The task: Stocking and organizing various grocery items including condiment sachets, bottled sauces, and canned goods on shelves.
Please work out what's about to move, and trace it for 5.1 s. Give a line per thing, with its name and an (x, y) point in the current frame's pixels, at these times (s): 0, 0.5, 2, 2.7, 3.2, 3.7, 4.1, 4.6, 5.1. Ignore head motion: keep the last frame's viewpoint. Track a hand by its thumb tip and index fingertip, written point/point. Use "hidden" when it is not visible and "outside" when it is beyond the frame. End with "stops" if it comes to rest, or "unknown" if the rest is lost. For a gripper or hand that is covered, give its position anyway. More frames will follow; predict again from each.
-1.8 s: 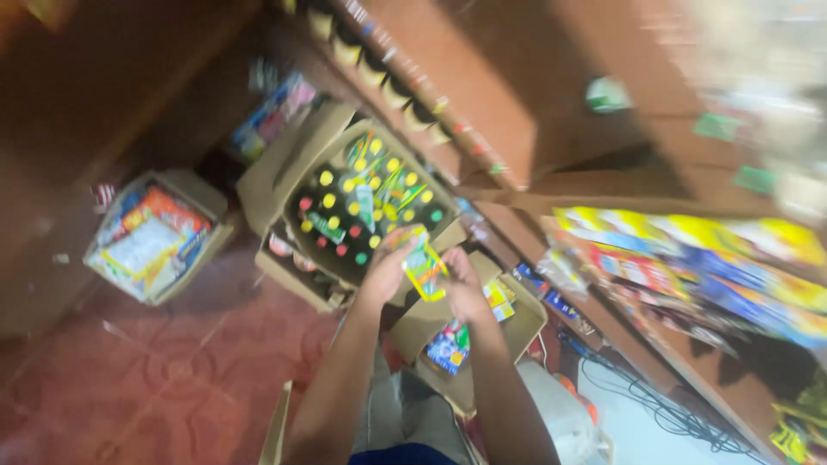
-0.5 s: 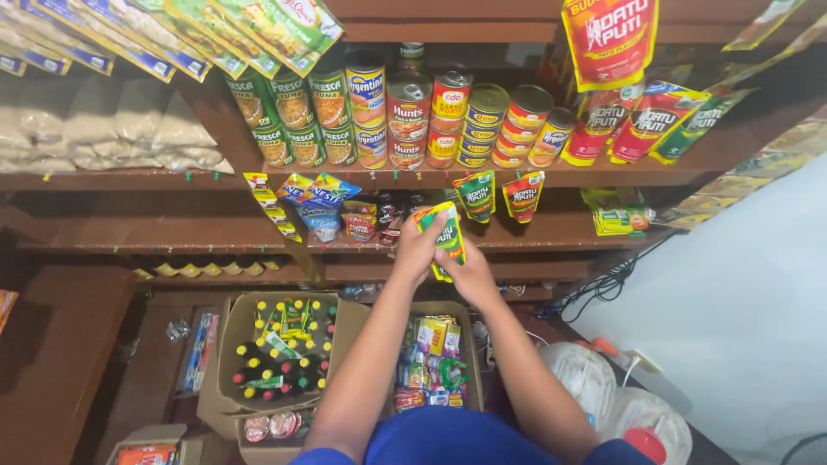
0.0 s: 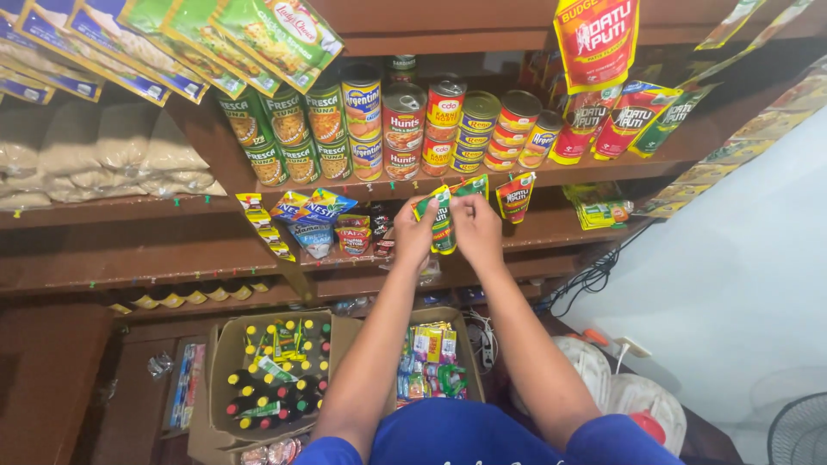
small green Datu Puti pouch: (438, 220) (429, 215) (428, 214) (427, 211) (426, 210) stops
left hand: (435, 202)/(436, 198) (426, 199)/(427, 195) (432, 204)/(433, 195) (433, 203)/(434, 193) (432, 202)/(433, 193) (433, 202)/(434, 193) (429, 205)/(427, 199) (427, 203)/(424, 202) (423, 203)/(419, 204)
right hand: (451, 201)/(457, 203) (444, 183)/(434, 194) (442, 197)/(435, 203) (443, 193)/(435, 200) (442, 192)/(434, 200) (443, 192)/(434, 200) (437, 184)/(439, 194) (437, 185)/(433, 193) (441, 190)/(432, 198)

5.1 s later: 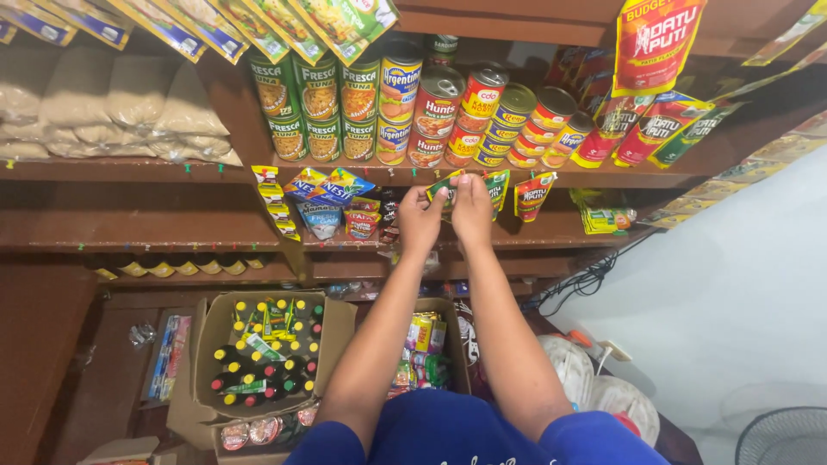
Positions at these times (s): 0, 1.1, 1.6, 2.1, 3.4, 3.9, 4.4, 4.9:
small green Datu Puti pouch: hidden hidden hidden hidden hidden (277, 318) (289, 321) (296, 332)
left hand: (443, 190)/(438, 190) (422, 251)/(414, 249) (405, 273)/(403, 268) (374, 317)/(374, 312) (262, 360)/(264, 357) (279, 319)/(273, 314) (280, 327)/(281, 324) (299, 360)/(289, 367)
right hand: (464, 178)/(453, 185) (446, 240)/(436, 249) (424, 261)/(420, 269) (385, 304)/(385, 309) (289, 336)/(291, 338) (281, 320)/(279, 317) (299, 320)/(293, 319) (275, 330)/(270, 324)

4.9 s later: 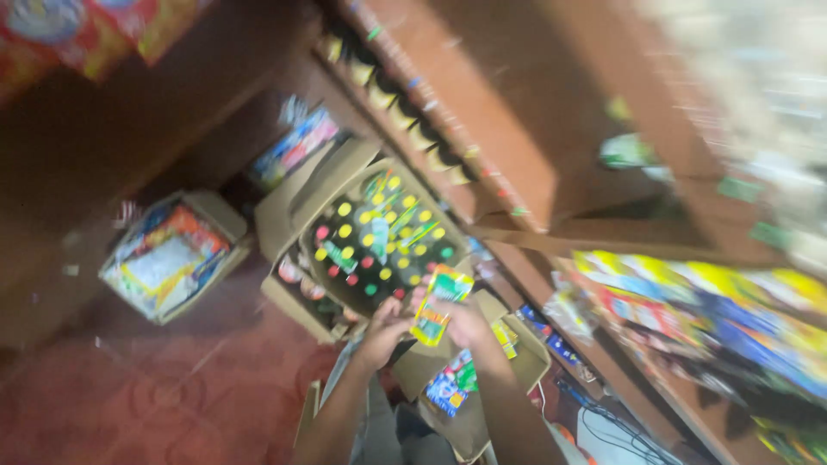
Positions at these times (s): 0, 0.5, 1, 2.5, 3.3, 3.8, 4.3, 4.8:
small green Datu Puti pouch: (439, 305) (545, 411) outside (820, 442) outside (820, 462) outside outside
left hand: (412, 321)/(399, 317) (540, 363)/(544, 357) (700, 462)/(691, 452) outside outside outside outside outside
right hand: (433, 299)/(427, 277) (538, 425)/(536, 386) outside outside outside outside outside outside

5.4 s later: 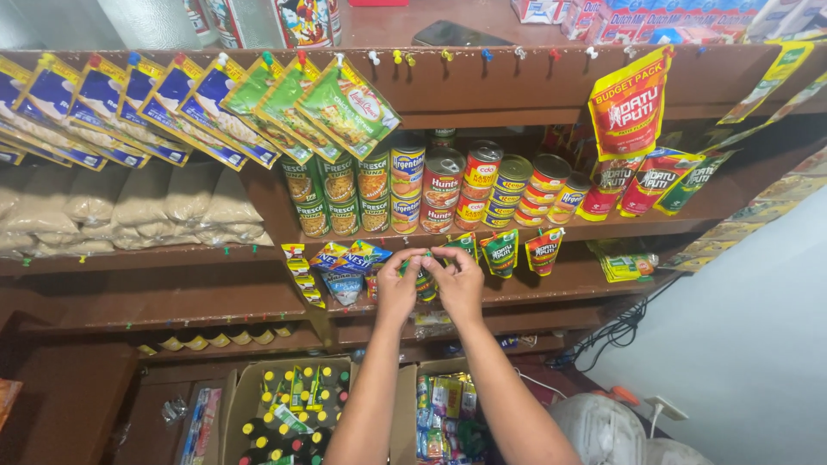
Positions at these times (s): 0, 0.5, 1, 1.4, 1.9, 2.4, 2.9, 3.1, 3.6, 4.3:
small green Datu Puti pouch: (424, 278) (424, 273) (422, 268) (421, 267) (420, 264) stops
left hand: (419, 257)/(424, 252) (418, 253)/(420, 247) (418, 250)/(418, 245) (418, 250)/(418, 243) (418, 251)/(413, 246) (414, 271)/(395, 268) (417, 299)/(406, 296) (410, 304)/(399, 300) (408, 306)/(397, 303) (397, 302)/(387, 303)
right hand: (426, 260)/(433, 252) (426, 251)/(432, 246) (427, 249)/(432, 245) (427, 246)/(433, 242) (427, 242)/(434, 242) (421, 270)/(428, 276) (419, 286)/(426, 291) (410, 290)/(416, 295) (404, 294)/(410, 298) (391, 299)/(399, 303)

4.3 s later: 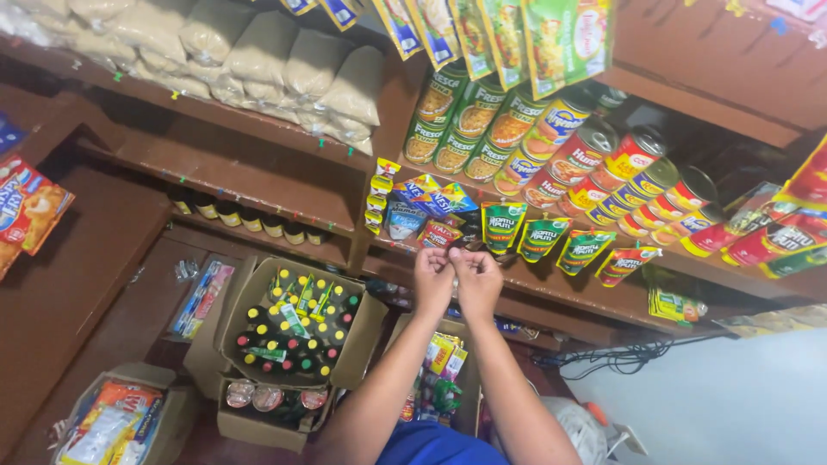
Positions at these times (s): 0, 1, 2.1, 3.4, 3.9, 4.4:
left hand: (455, 256)/(444, 253) (420, 258)/(410, 251) (330, 295)/(323, 293) (294, 336)/(307, 330) (301, 326)/(306, 325) (329, 320)/(334, 317)
right hand: (456, 252)/(460, 257) (425, 247)/(427, 255) (342, 289)/(337, 301) (311, 310)/(302, 331) (331, 300)/(325, 313) (332, 307)/(334, 301)

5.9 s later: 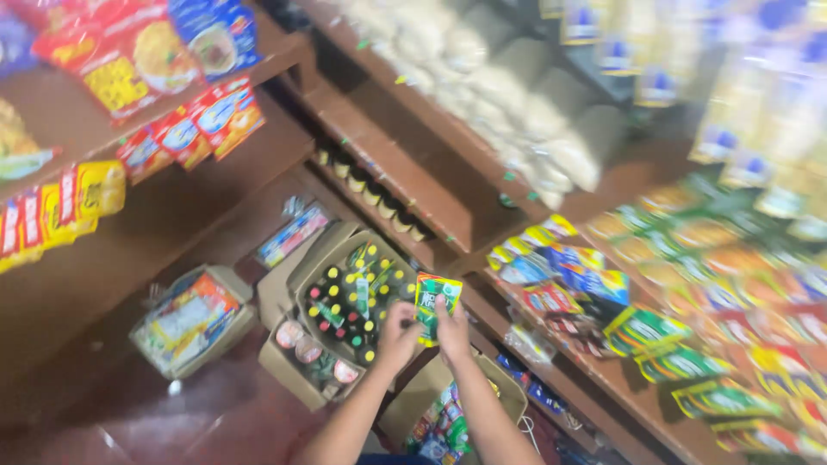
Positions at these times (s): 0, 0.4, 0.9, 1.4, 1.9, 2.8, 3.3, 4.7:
larger green Datu Puti pouch: (435, 307) (524, 355) outside outside outside outside outside outside
left hand: (424, 334)/(425, 318) (518, 358)/(515, 340) outside outside outside outside outside outside
right hand: (441, 296)/(435, 292) (539, 350)/(524, 338) outside outside outside outside outside outside

